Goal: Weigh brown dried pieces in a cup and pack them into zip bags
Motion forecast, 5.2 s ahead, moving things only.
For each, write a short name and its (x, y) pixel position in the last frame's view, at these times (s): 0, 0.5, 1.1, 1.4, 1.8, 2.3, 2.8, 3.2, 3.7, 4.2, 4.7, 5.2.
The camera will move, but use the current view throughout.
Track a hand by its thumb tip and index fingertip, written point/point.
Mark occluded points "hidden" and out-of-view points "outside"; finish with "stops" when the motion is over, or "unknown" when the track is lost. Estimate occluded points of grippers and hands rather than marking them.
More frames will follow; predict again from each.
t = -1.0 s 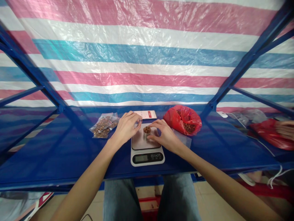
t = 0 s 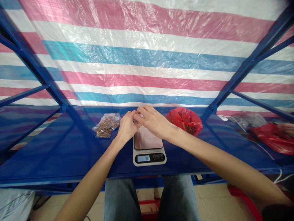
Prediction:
small clear plastic cup: (137, 118) (152, 112) (164, 126) stops
clear zip bag for brown pieces: (136, 122) (137, 118) (152, 119) (153, 120) (153, 123) (155, 123) (155, 123) (155, 124) (157, 128) (152, 122) (152, 124) (155, 126)
left hand: (140, 121)/(141, 117) (144, 117)/(142, 114) (159, 110)/(155, 113) (153, 112)/(154, 115) (152, 112)/(151, 118) (153, 113)/(154, 117) (155, 114)/(154, 118) (156, 116)/(154, 119) (160, 120)/(157, 122) (153, 112)/(152, 114) (153, 113)/(151, 118) (157, 117)/(155, 119)
right hand: (140, 120)/(135, 120) (154, 114)/(148, 109) (162, 113)/(160, 118) (159, 111)/(159, 117) (159, 114)/(157, 119) (160, 114)/(159, 119) (161, 115)/(159, 117) (160, 115)/(158, 120) (158, 117)/(158, 122) (157, 116)/(155, 117) (158, 116)/(158, 119) (157, 117)/(158, 123)

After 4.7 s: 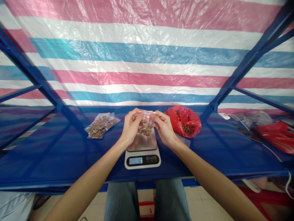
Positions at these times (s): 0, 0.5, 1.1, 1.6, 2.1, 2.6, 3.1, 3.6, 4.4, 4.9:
clear zip bag for brown pieces: (146, 124) (148, 125) (112, 115) (95, 125) stops
left hand: (145, 112)/(144, 117) (149, 116)/(148, 119) (117, 102)/(114, 108) (108, 110)/(109, 104) (126, 111)/(131, 111) (121, 115)/(127, 116) (124, 117)/(128, 119) stops
right hand: (150, 115)/(151, 118) (149, 116)/(151, 122) (184, 113)/(178, 118) (182, 128)/(179, 131) (180, 130)/(173, 124) (182, 123)/(181, 127) (163, 124)/(161, 127) (162, 122)/(156, 123) (183, 128)/(180, 129) (181, 119)/(182, 118)

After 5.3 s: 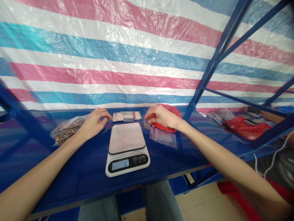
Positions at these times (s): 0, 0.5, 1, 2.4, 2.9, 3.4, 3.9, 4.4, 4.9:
small clear plastic cup: (147, 124) (147, 124) (147, 124) (145, 123) (143, 121) (144, 120) (140, 121) stops
right hand: (148, 121)/(146, 121) (151, 132)/(150, 132) (155, 136)/(153, 137) (150, 124)/(149, 125) (148, 121)/(145, 118) (146, 117)/(148, 120) (146, 130)/(145, 125) (147, 129)/(145, 131) (139, 118)/(137, 118)

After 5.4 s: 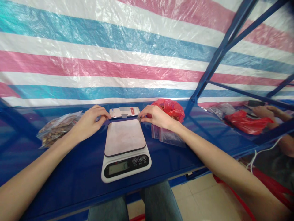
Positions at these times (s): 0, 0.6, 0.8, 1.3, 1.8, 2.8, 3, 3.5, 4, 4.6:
small clear plastic cup: (141, 118) (147, 119) stops
left hand: (105, 117)/(110, 121) (105, 116)/(110, 120) (105, 116)/(110, 121) (104, 116)/(109, 120) (105, 117)/(109, 121) (105, 117)/(110, 120) (105, 117)/(110, 121) (105, 117)/(109, 121) (105, 117)/(109, 121) (97, 113)/(104, 115)
right hand: (140, 120)/(138, 119) (173, 116)/(170, 116) (177, 111)/(173, 109) (165, 116)/(158, 115) (172, 116)/(165, 117) (148, 116)/(145, 116) (147, 115)/(144, 114) (176, 115)/(172, 116) (168, 118)/(161, 117) (157, 114)/(151, 112)

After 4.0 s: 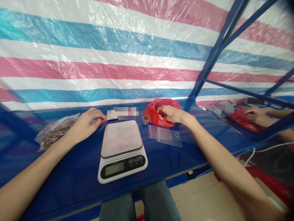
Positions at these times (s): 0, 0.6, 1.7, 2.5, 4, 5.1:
left hand: (102, 119)/(107, 122) (94, 115)/(101, 117) (95, 115)/(102, 119) (92, 110)/(99, 115) (98, 116)/(103, 121) (99, 116)/(104, 122)
right hand: (165, 117)/(158, 117) (155, 115)/(148, 112) (156, 115)/(151, 114) (156, 110)/(154, 113) (142, 117)/(139, 118) (145, 110)/(141, 111)

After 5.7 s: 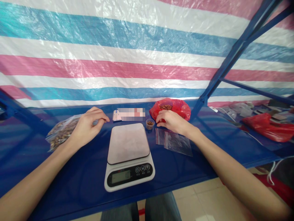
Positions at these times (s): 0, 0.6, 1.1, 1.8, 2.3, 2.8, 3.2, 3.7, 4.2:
right hand: (157, 124)/(157, 125) (156, 114)/(153, 112) (173, 117)/(168, 118) (163, 113)/(157, 111) (165, 116)/(161, 116) (167, 112)/(162, 114) (166, 101)/(165, 102) (148, 119)/(147, 119) (147, 119)/(146, 116)

